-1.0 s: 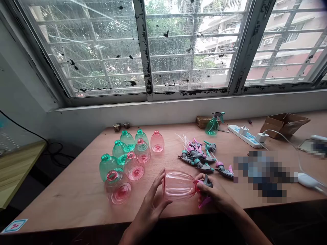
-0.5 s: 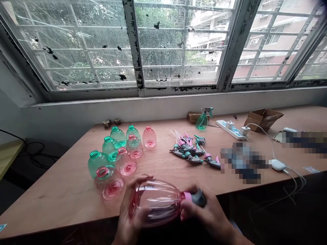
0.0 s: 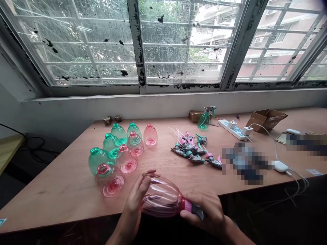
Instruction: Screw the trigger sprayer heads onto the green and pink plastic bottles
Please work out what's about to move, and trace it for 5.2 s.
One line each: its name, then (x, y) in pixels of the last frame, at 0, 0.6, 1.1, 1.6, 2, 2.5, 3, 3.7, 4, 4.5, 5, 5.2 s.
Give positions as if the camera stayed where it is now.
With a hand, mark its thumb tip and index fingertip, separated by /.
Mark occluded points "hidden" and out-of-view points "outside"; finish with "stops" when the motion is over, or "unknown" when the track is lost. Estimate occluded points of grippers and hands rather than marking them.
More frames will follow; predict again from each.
pink spray bottle with trigger head: (168, 199) (177, 179) (199, 147) (212, 126) stops
pink plastic bottle: (110, 181) (110, 181) (110, 181) (110, 181) (110, 181) (154, 183) (159, 177) (152, 168) (158, 170) (157, 171) (163, 174) (169, 178)
pink and grey trigger sprayer head: (215, 162) (215, 162) (215, 162) (215, 162) (215, 162) (215, 162) (215, 162) (215, 162) (213, 161) (233, 161) (234, 168) (218, 169)
left hand: (147, 176)/(155, 170) (152, 174)/(152, 163) (161, 184)/(158, 168) (155, 186)/(156, 172) (116, 171)/(100, 165) (161, 188)/(149, 165) (168, 191)/(154, 166) (162, 178)/(149, 163) (162, 181)/(146, 161) (159, 179)/(146, 161) (163, 186)/(155, 165) (164, 192)/(159, 166)
right hand: (182, 213)/(183, 200) (198, 165)/(196, 162) unknown

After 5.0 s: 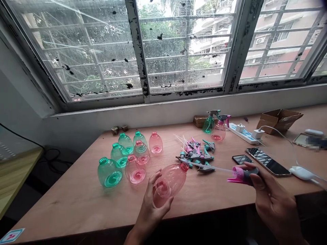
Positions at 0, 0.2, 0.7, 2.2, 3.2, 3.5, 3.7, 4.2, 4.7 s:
pink plastic bottle: (170, 183) (176, 187) (175, 182) (177, 187) (176, 186) (177, 188) (178, 188) (178, 186) (178, 185)
pink and grey trigger sprayer head: (244, 176) (227, 178) (202, 183) (204, 187) stops
left hand: (170, 196)/(161, 173) (171, 202)/(165, 175) (166, 190)/(160, 171) (176, 203)/(163, 172) (174, 202)/(162, 171) (175, 204)/(163, 171) stops
right hand: (251, 177)/(244, 163) (230, 176)/(222, 167) (200, 171)/(196, 172) (195, 188)/(195, 186) (196, 190)/(196, 186) (196, 190)/(195, 187) (196, 189)/(196, 187) stops

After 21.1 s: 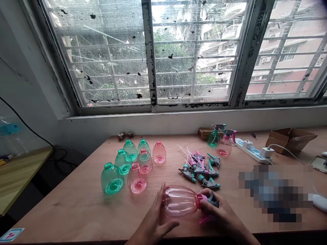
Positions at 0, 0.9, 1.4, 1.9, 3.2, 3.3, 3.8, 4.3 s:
left hand: (177, 222)/(164, 183) (176, 220)/(164, 184) (176, 221)/(163, 184) (176, 220)/(164, 184) (175, 219)/(165, 184) (175, 216)/(166, 184) (171, 209)/(168, 184) (172, 210)/(168, 185)

